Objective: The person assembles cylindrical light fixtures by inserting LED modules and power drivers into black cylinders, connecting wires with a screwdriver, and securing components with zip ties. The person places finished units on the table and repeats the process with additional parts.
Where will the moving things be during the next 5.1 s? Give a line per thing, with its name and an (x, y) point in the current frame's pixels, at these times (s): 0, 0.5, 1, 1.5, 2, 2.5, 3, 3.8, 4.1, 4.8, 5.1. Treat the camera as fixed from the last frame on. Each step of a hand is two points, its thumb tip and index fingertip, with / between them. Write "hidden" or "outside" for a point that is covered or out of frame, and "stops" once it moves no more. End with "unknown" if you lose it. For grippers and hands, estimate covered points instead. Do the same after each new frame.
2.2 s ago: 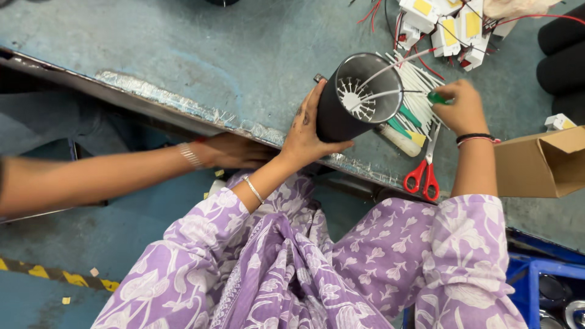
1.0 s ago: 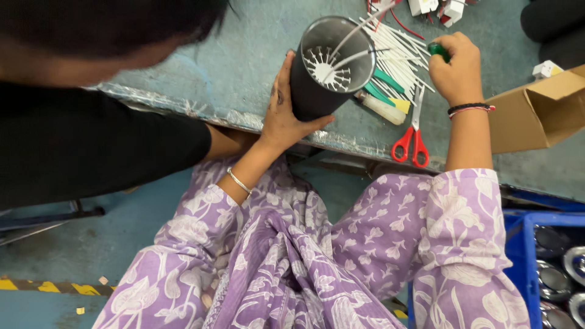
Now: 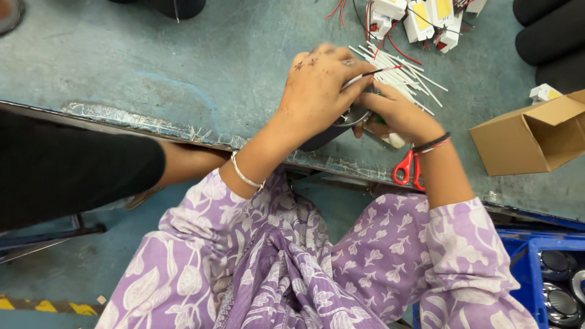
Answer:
black cylindrical light housing: (327, 123) (270, 82) (248, 74) (246, 81) (248, 78) (251, 79) (246, 85) stops
green-handled screwdriver: hidden hidden (343, 99) (353, 132) (347, 138) (343, 134) outside (347, 141) (341, 148) (330, 139) (336, 140)
white LED driver with red and black wires: (388, 6) (388, 6) (388, 6) (388, 6) (388, 6) outside outside (318, 126) (308, 138) (304, 134) (309, 133)
left hand: (367, 82)/(371, 69) (344, 114)/(340, 97) (312, 144)/(321, 139) (312, 145)/(313, 142) (308, 147)/(312, 140) (309, 150)/(312, 143) (307, 152)/(305, 149) (291, 153)/(290, 142) (292, 152)/(286, 134) (292, 149)/(289, 140) (293, 152)/(287, 144)
right hand: (367, 98)/(357, 92) (330, 116)/(325, 76) (333, 110)/(320, 91) (330, 152)/(327, 142) (329, 151)/(329, 145) (324, 149)/(337, 143) (392, 7)/outside (334, 112)/(324, 122) (324, 127)/(318, 129) (314, 137)/(322, 138) (317, 133)/(322, 139)

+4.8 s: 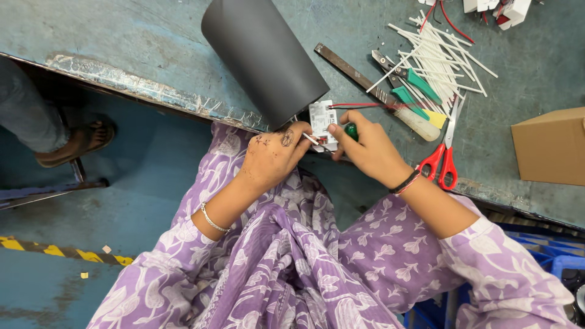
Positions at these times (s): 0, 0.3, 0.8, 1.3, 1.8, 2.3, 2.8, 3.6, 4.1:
green-handled screwdriver: (351, 133) (358, 134) (390, 125) (382, 128) (380, 129) (353, 140) (351, 144) (348, 147) (350, 151)
left hand: (309, 140)/(307, 131) (310, 142)/(304, 133) (308, 144)/(300, 134) (308, 144)/(300, 133) (310, 141)/(302, 134) (310, 138)/(306, 134) (306, 145)/(305, 140) (309, 154)/(309, 144) (308, 164)/(310, 147)
right hand: (334, 128)/(342, 129) (338, 125)/(342, 131) (405, 93)/(388, 134) (394, 107)/(386, 134) (391, 114)/(384, 139) (365, 137)/(370, 155) (377, 131)/(381, 148) (366, 145)/(374, 156) (364, 150)/(375, 159)

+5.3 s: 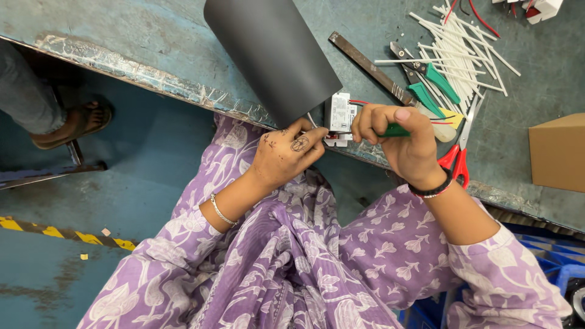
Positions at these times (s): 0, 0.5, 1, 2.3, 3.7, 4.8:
green-handled screwdriver: (388, 131) (378, 139) (368, 139) (440, 94) stops
white LED driver with red and black wires: (341, 117) (341, 117) (341, 117) (337, 140) (354, 149) (342, 154)
yellow adhesive backing paper: hidden hidden hidden hidden (350, 146) (331, 149)
left hand: (320, 141)/(323, 130) (319, 139)/(322, 127) (316, 140)/(318, 132) (320, 152)/(321, 132) (329, 179)/(331, 170) (330, 172)/(328, 164)
right hand: (402, 110)/(392, 136) (382, 124)/(382, 146) (376, 127)/(376, 146) (356, 142)/(334, 122) (375, 139)/(363, 124) (347, 153)/(340, 140)

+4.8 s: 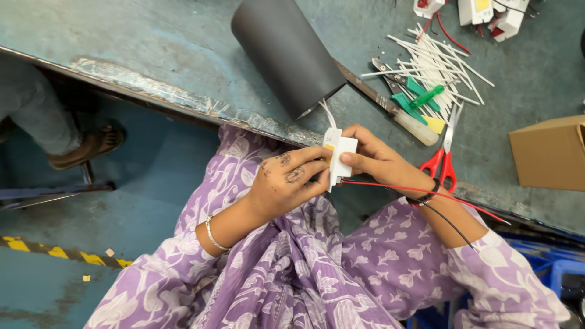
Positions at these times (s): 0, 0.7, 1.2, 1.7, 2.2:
white LED driver with red and black wires: (339, 156) (337, 159) (327, 166) (316, 169) (345, 157)
yellow adhesive backing paper: (328, 153) (325, 158) (373, 47) hidden hidden
left hand: (329, 173)/(326, 165) (324, 170)/(320, 166) (354, 63)/(349, 58) (447, 115)/(459, 105) (425, 125)/(434, 114)
right hand: (344, 157)/(336, 146) (340, 157)/(332, 146) (331, 165)/(324, 152) (316, 172)/(313, 158) (344, 156)/(341, 142)

